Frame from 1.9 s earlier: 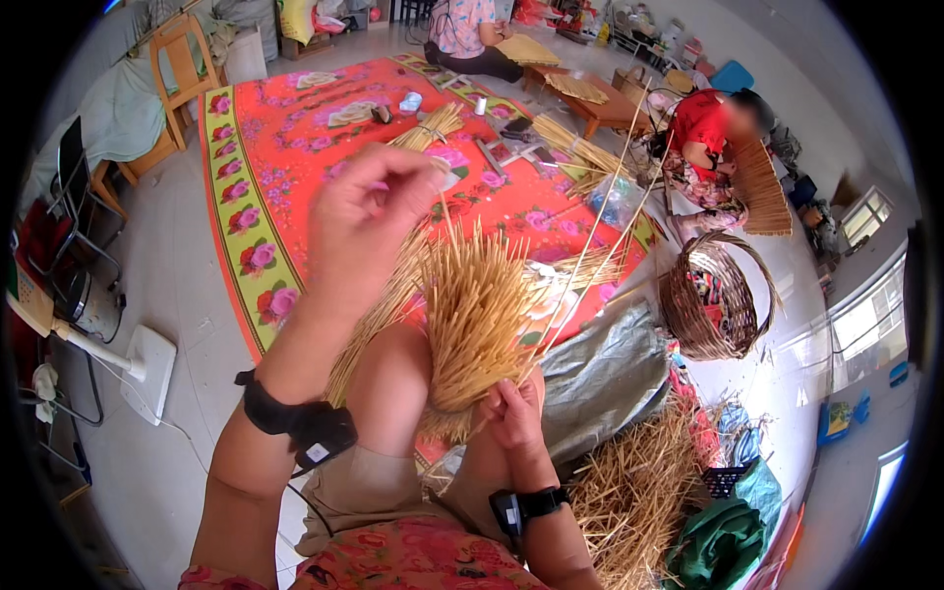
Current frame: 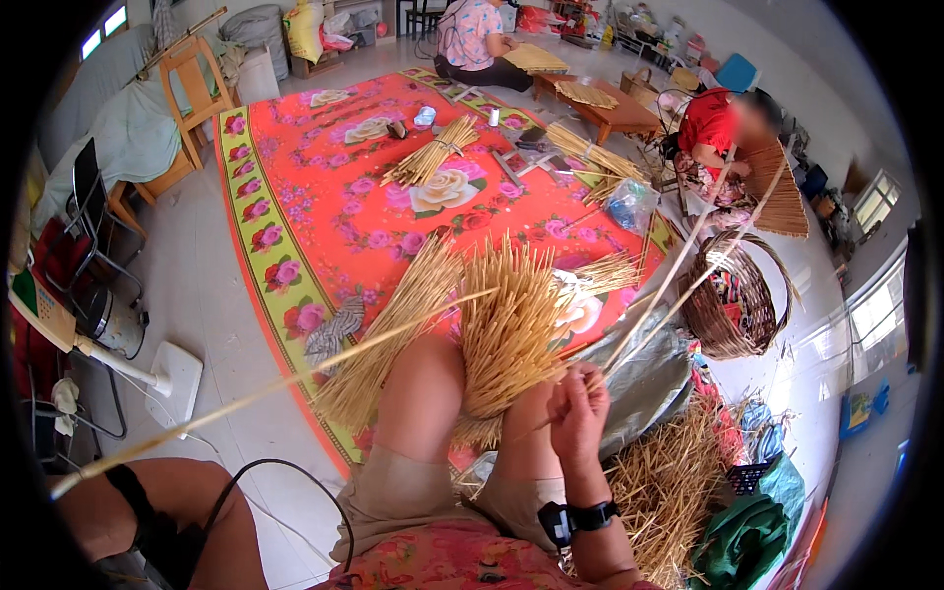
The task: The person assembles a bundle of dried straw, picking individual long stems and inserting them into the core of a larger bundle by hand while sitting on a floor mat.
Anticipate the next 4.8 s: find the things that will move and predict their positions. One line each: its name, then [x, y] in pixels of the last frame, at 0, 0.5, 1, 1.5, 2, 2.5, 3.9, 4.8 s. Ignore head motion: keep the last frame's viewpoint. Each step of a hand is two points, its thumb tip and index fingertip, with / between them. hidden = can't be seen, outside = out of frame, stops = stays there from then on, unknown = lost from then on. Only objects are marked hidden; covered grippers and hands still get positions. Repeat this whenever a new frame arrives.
handful of long straw stems: [676, 288] [455, 232] [452, 325] [682, 336] [637, 322] [635, 299] [627, 311] [594, 384]
right hand: [572, 373]/[574, 370] [434, 392]/[436, 340] [451, 473]/[439, 472] [626, 400]/[605, 409] [578, 397]/[563, 415] [568, 401]/[550, 418] [566, 403]/[551, 418] [702, 403]/[684, 398]

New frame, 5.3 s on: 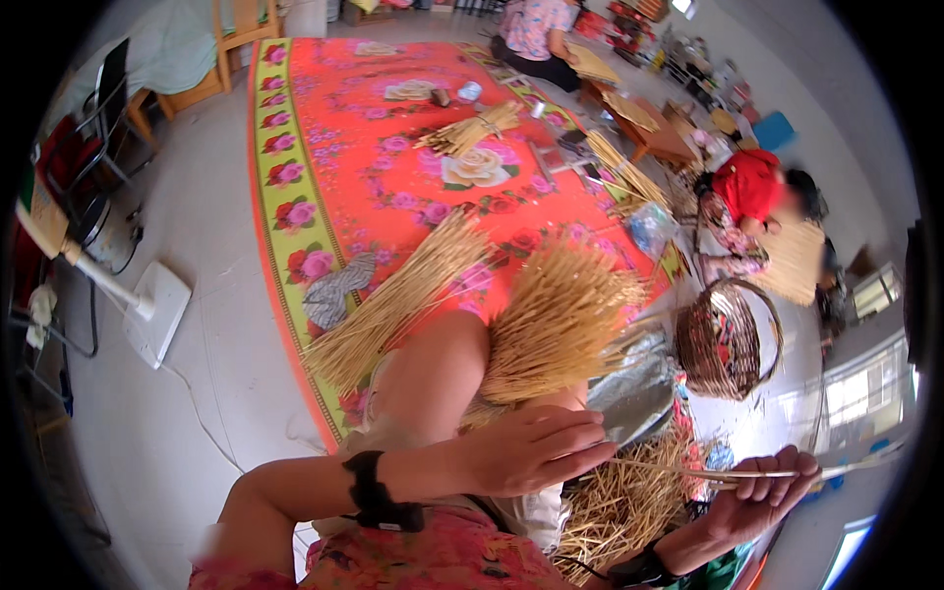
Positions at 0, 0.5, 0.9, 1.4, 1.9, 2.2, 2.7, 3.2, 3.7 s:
handful of long straw stems: [782, 473] [783, 426] [439, 268] [377, 332] [307, 265] [317, 250] [374, 260] [731, 442] [729, 407]
left hand: [580, 467]/[617, 440] [485, 429]/[500, 419] [403, 359]/[431, 343] [392, 339]/[409, 344] [384, 329]/[398, 334] [394, 346]/[408, 355] [437, 394]/[443, 397] [511, 383]/[502, 356] [578, 317]/[552, 207]
right hand: [814, 473]/[801, 475] [734, 446]/[710, 420] [443, 383]/[427, 383] [439, 391]/[415, 415] [467, 364]/[421, 372] [433, 372]/[394, 376] [424, 433]/[416, 401] [562, 434]/[533, 456] [576, 422]/[550, 445]

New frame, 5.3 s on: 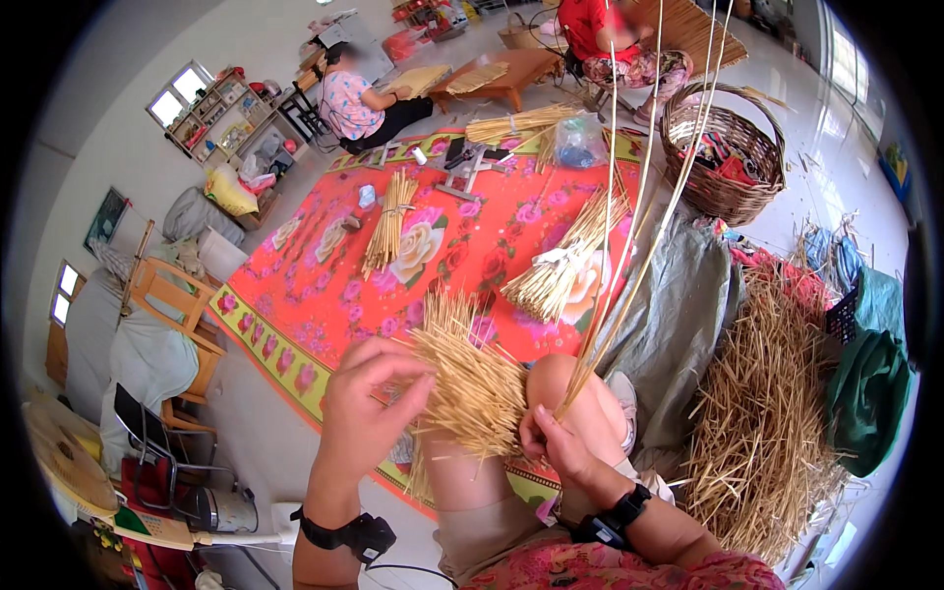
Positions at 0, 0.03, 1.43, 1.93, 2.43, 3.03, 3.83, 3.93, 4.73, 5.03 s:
handful of long straw stems: [637, 243] [637, 243] [625, 239] [637, 239] [627, 232] [580, 335] [695, 243] [710, 240] [617, 234] [602, 237]
single long straw stem: hidden hidden [229, 459] hidden hidden [295, 346] hidden hidden hidden hidden
left hand: [425, 383]/[422, 372] [423, 380]/[421, 370] [87, 470]/[90, 427] unknown
right hand: [537, 408]/[531, 446] [537, 408]/[531, 446] [532, 410]/[524, 445] [545, 408]/[536, 443] [536, 447]/[506, 477] [531, 509]/[529, 524] [579, 381]/[564, 410] [585, 373]/[571, 403] [548, 398]/[548, 431] [539, 405]/[541, 438]

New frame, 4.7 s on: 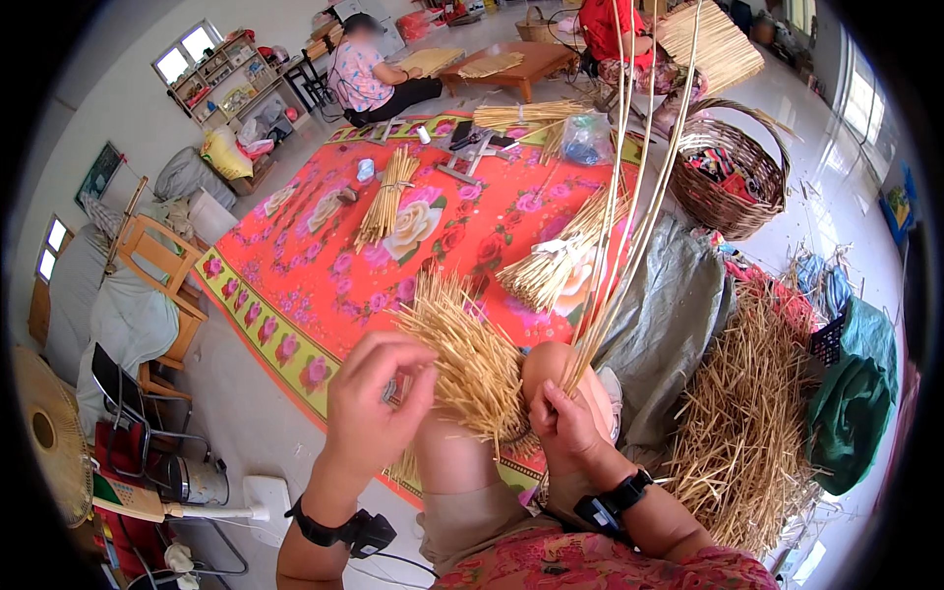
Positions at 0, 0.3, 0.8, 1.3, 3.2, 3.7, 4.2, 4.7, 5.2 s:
handful of long straw stems: [631, 229] [616, 230] [615, 230] [610, 229] [633, 237] [586, 250] [688, 249] [611, 240] [598, 234]
single long straw stem: hidden hidden [398, 348] [308, 339] [260, 521] [329, 323] hidden hidden hidden
left hand: [427, 371]/[426, 354] [432, 390]/[427, 367] [393, 355]/[385, 342] [396, 383]/[366, 318] unknown
right hand: [549, 383]/[546, 417] [539, 389]/[538, 423] [539, 391]/[536, 424] [537, 392]/[532, 424] [553, 414]/[535, 450] [528, 501]/[531, 504] [564, 428]/[546, 461] [531, 396]/[540, 426] [532, 395]/[540, 429]

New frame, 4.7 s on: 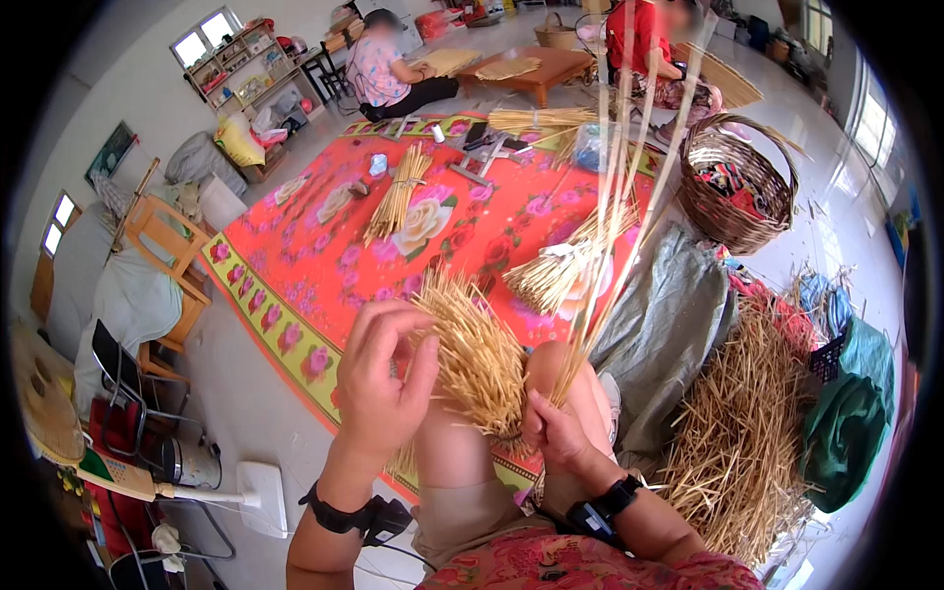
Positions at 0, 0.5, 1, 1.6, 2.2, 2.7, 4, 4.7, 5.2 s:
handful of long straw stems: [619, 243] [608, 237] [607, 240] [599, 243] [613, 240] [638, 246] [747, 291] [673, 200] [627, 222]
single long straw stem: hidden hidden [300, 255] [320, 296] [269, 395] [232, 494] hidden hidden hidden
left hand: [425, 337]/[422, 320] [442, 359]/[442, 346] [219, 187]/[226, 151] [421, 364]/[421, 342] unknown
right hand: [534, 392]/[541, 422] [534, 392]/[540, 425] [535, 391]/[539, 426] [532, 393]/[538, 427] [539, 391]/[544, 427] [545, 409]/[537, 445] [591, 369]/[577, 401] [573, 372]/[574, 386] [546, 397]/[557, 418]

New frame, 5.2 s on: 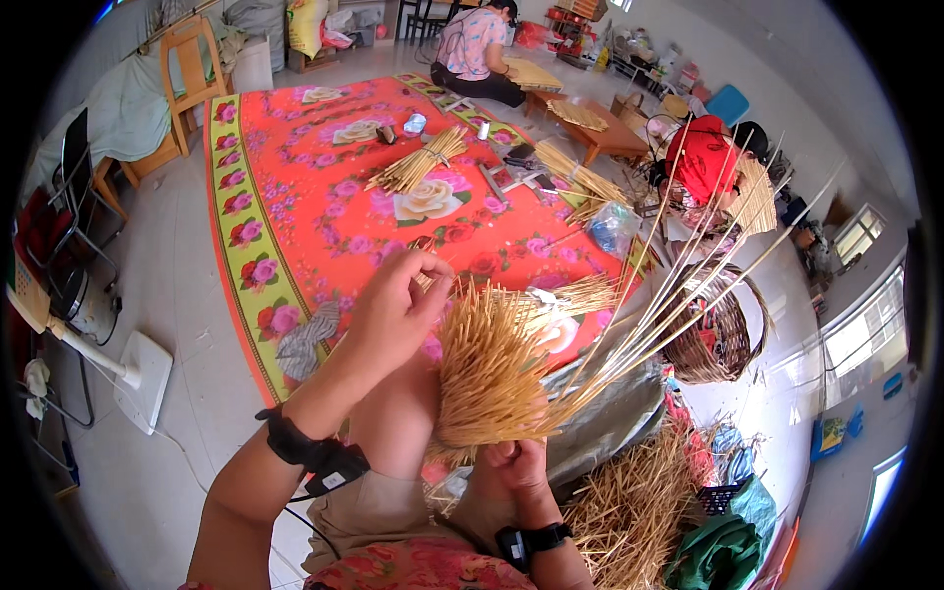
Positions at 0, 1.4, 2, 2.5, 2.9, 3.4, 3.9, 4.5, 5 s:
handful of long straw stems: [656, 317] [650, 309] [650, 314] [659, 314] [671, 324] [408, 285] [393, 289] [352, 308] [288, 295]
single long straw stem: hidden [491, 192] [475, 175] [392, 254] [347, 303] [310, 347] [321, 341] hidden hidden
left hand: [442, 284]/[442, 272] [492, 145]/[494, 136] [480, 233]/[490, 219] unknown
right hand: [516, 425]/[516, 448] [526, 415]/[516, 444] [523, 414]/[516, 448] [525, 420]/[512, 450] [495, 466]/[468, 480] [382, 469]/[363, 483] [382, 464]/[383, 491] [369, 447]/[361, 476] [423, 407]/[366, 421]

